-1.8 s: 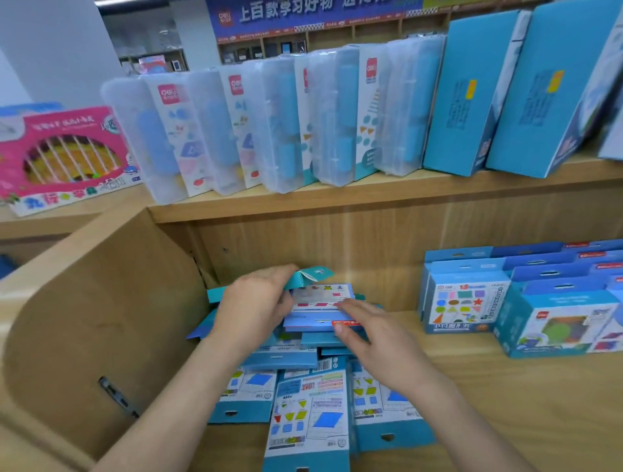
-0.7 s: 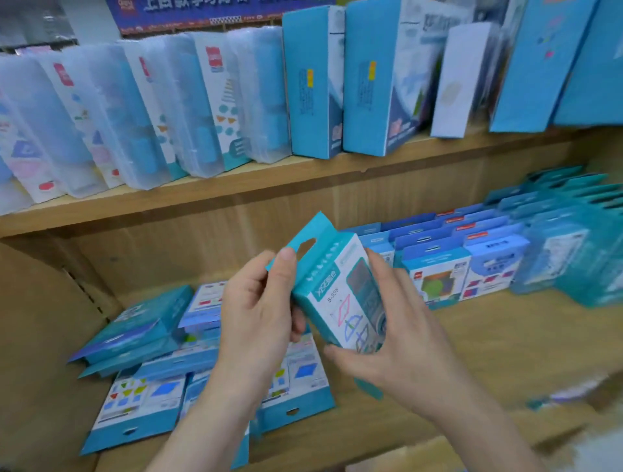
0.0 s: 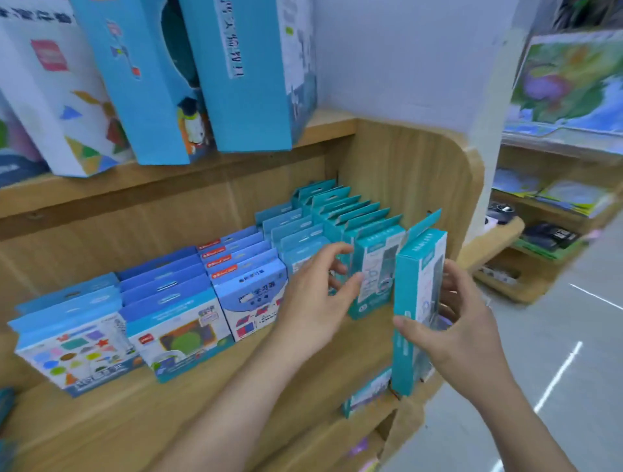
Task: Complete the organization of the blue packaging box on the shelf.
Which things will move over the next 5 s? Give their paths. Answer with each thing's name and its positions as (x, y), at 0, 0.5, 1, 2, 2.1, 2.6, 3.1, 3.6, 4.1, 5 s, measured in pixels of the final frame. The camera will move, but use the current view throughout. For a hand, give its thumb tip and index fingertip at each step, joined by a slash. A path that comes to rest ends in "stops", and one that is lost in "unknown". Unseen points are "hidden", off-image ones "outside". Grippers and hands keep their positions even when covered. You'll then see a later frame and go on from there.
teal geometry kit box with grey window: (419, 304) (395, 279) (394, 268) (386, 264) (386, 265) (397, 264) (397, 267) (403, 259) hidden hidden
left hand: (359, 271)/(357, 252) (374, 215)/(365, 217) (364, 236)/(370, 217) (382, 304)/(349, 265) (375, 304)/(348, 266) (380, 292)/(347, 253) (375, 285)/(357, 254) (295, 285)/(299, 272) outside outside
right hand: (386, 327)/(417, 264) (371, 297)/(419, 243) (368, 289)/(414, 253) (380, 251)/(385, 213) (381, 251)/(385, 215) (394, 258)/(390, 216) (392, 256)/(385, 227) (334, 271)/(321, 242) (125, 372)/(97, 359) outside

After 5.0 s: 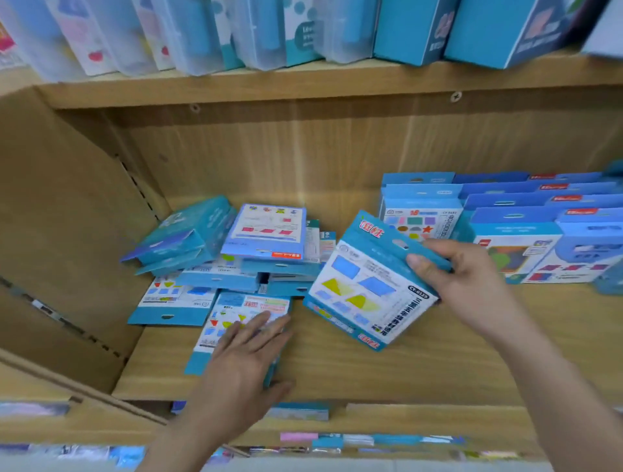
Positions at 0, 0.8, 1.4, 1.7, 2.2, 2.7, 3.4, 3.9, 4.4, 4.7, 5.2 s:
teal box with yellow triangles and blue parallelograms: (375, 284) (410, 317) (480, 304) (471, 303) (434, 303) (498, 293) (512, 305) (556, 241) (390, 141) (318, 186) (345, 211)
teal box with yellow triangles and blue parallelograms: (310, 272) (310, 272) (310, 272) (310, 272) (324, 263) (404, 347) (417, 323) (423, 322) stops
periwinkle area-learning box with red shapes: (267, 232) (267, 232) (267, 232) (267, 232) (262, 230) (332, 279) hidden hidden (368, 246) (368, 246) (364, 242)
teal and white box with line drawings: (297, 258) (297, 258) (297, 258) (297, 258) (314, 239) (393, 302) (352, 310) (379, 288) (364, 289) stops
left hand: (294, 390)/(297, 336) (370, 330)/(369, 296) (313, 310)/(333, 266) (271, 308)/(306, 282) (268, 298)/(287, 284) (353, 349)/(362, 345) (444, 291)/(448, 271) (447, 305)/(452, 231) (363, 150)/(352, 115) (292, 189)/(287, 173) (325, 211)/(308, 195)
right hand: (406, 254)/(403, 268) (431, 290)/(433, 273) (499, 298)/(492, 274) (486, 296)/(486, 273) (444, 304)/(460, 273) (504, 300)/(545, 260) (516, 316)/(583, 249) (583, 251)/outside (410, 153)/(428, 94) (371, 224)/(365, 187) (390, 221)/(385, 233)

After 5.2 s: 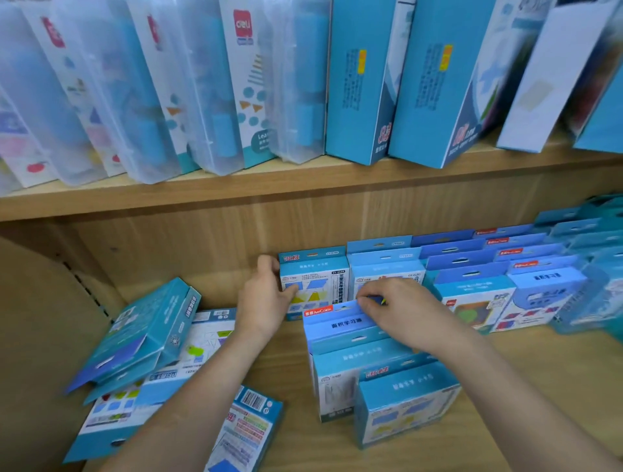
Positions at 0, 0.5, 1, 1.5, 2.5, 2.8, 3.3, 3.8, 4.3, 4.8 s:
teal box with yellow triangles and blue parallelograms: (407, 404) (407, 404) (390, 399) (419, 410) (387, 424) stops
periwinkle area-learning box with red shapes: (339, 321) (339, 320) (317, 330) (308, 309) (391, 352) (470, 356) (580, 341) (539, 317) (548, 314) (551, 316)
teal and white box with line drawings: (346, 368) (346, 368) (337, 372) (443, 356) (403, 405) stops
left hand: (295, 284)/(276, 271) (313, 286)/(315, 296) (282, 310)/(291, 320) (251, 302)/(267, 306) (335, 323)/(353, 327) (495, 399)/(447, 347) (557, 372)/(540, 340) (526, 342)/(506, 317) (556, 331)/(520, 308) (554, 328)/(522, 296)
right hand: (361, 294)/(357, 306) (359, 295)/(355, 299) (377, 408)/(348, 318) (422, 376)/(427, 360) (386, 450)/(465, 312) (447, 438)/(547, 325) (603, 393)/outside (600, 352)/(605, 302) (605, 317)/(598, 285) (616, 304)/(615, 260)

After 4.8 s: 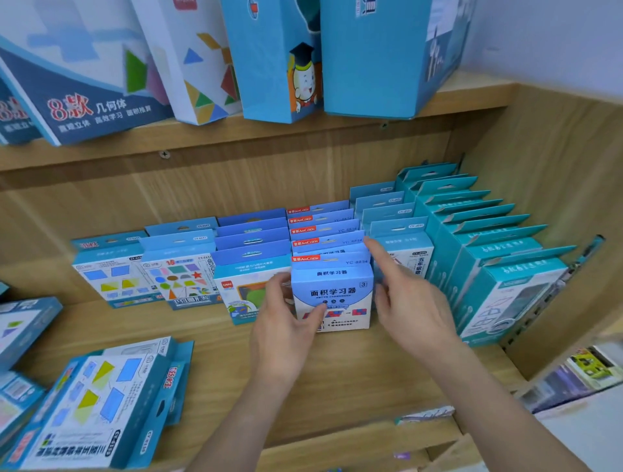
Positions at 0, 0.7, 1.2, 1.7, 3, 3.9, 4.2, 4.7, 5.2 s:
teal box with yellow triangles and blue parallelograms: (97, 404) (97, 404) (97, 404) (91, 409) outside (100, 295) (119, 285) (93, 284) (93, 284)
teal and white box with line drawings: (175, 384) (175, 384) (175, 384) (175, 384) (133, 387) (139, 401) (149, 400) (154, 400) (152, 373)
left hand: (326, 306)/(293, 276) (323, 313)/(302, 265) (287, 310)/(290, 265) outside/(70, 426) outside (74, 314)/(72, 296) (97, 296)/(95, 287) (98, 394)/(103, 331) (94, 425)/(127, 351)
right hand: (375, 280)/(367, 236) (377, 298)/(358, 260) (375, 306)/(373, 261) (153, 420)/(150, 388) (44, 433)/(111, 358) (86, 435)/(124, 392) (95, 431)/(165, 364) (135, 415)/(182, 363) (115, 410)/(191, 363)

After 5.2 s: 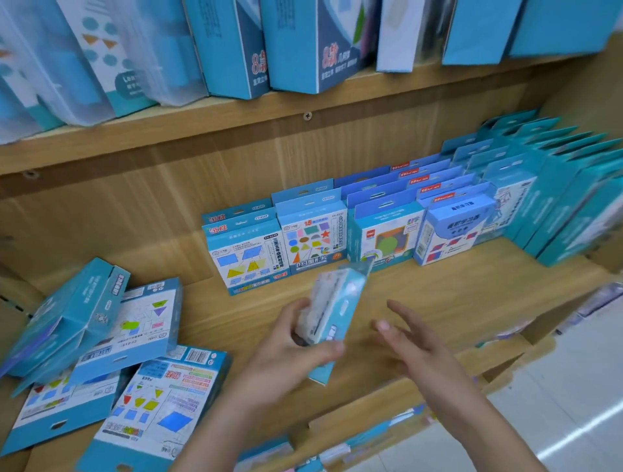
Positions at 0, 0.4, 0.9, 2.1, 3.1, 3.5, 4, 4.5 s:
teal and white box with line drawings: (331, 316) (387, 312) (484, 278) (265, 268) (164, 257) (172, 260) stops
teal box with purple tab and green circle: (66, 313) (66, 313) (66, 313) (66, 313) (66, 316) (62, 313) (45, 325) (58, 318)
grey-teal box with white printed back: (73, 352) (73, 352) (73, 352) (73, 352) (73, 352) (94, 327) (119, 296) (92, 338)
left hand: (349, 346)/(319, 295) (412, 351)/(404, 326) (507, 301)/(440, 252) (166, 338)/(181, 295) (106, 331)/(122, 309) (84, 338)/(103, 327) (131, 353)/(122, 343) (229, 261)/(216, 262)
right hand: (377, 325)/(381, 296) (408, 386)/(402, 289) (504, 282)/(523, 243) (273, 279)/(279, 246) (165, 249)/(145, 219) (171, 249)/(159, 219) (188, 236)/(194, 203) (266, 249)/(243, 207)

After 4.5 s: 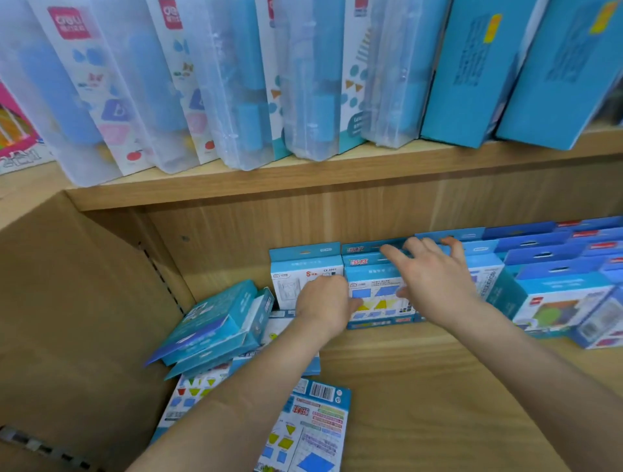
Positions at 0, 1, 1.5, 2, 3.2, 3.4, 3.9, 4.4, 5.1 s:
teal box with yellow triangles and blue parallelograms: (380, 292) (394, 292) stops
light blue box with 18 colourful shapes: (280, 341) (278, 344) (328, 340) (375, 339) (482, 397) (524, 389) (458, 322) (455, 299) (465, 299)
teal box with purple tab and green circle: (206, 319) (231, 306) (218, 292) stops
grey-teal box with white printed back: (229, 346) (249, 330) (245, 339) (239, 356) stops
left hand: (360, 297)/(343, 294) (204, 367)/(239, 312) (197, 383)/(227, 336) (265, 368)/(279, 331) (460, 412)/(441, 352) (492, 401)/(481, 321) (443, 341)/(452, 302) (434, 317)/(450, 279) (445, 312)/(449, 277)
right hand: (401, 293)/(385, 245) (308, 353)/(281, 329) (354, 335)/(337, 325) (427, 325)/(417, 323) (520, 390)/(516, 363) (562, 391)/(555, 361) (597, 375)/(607, 339) (562, 298)/(553, 248) (540, 302)/(518, 238)

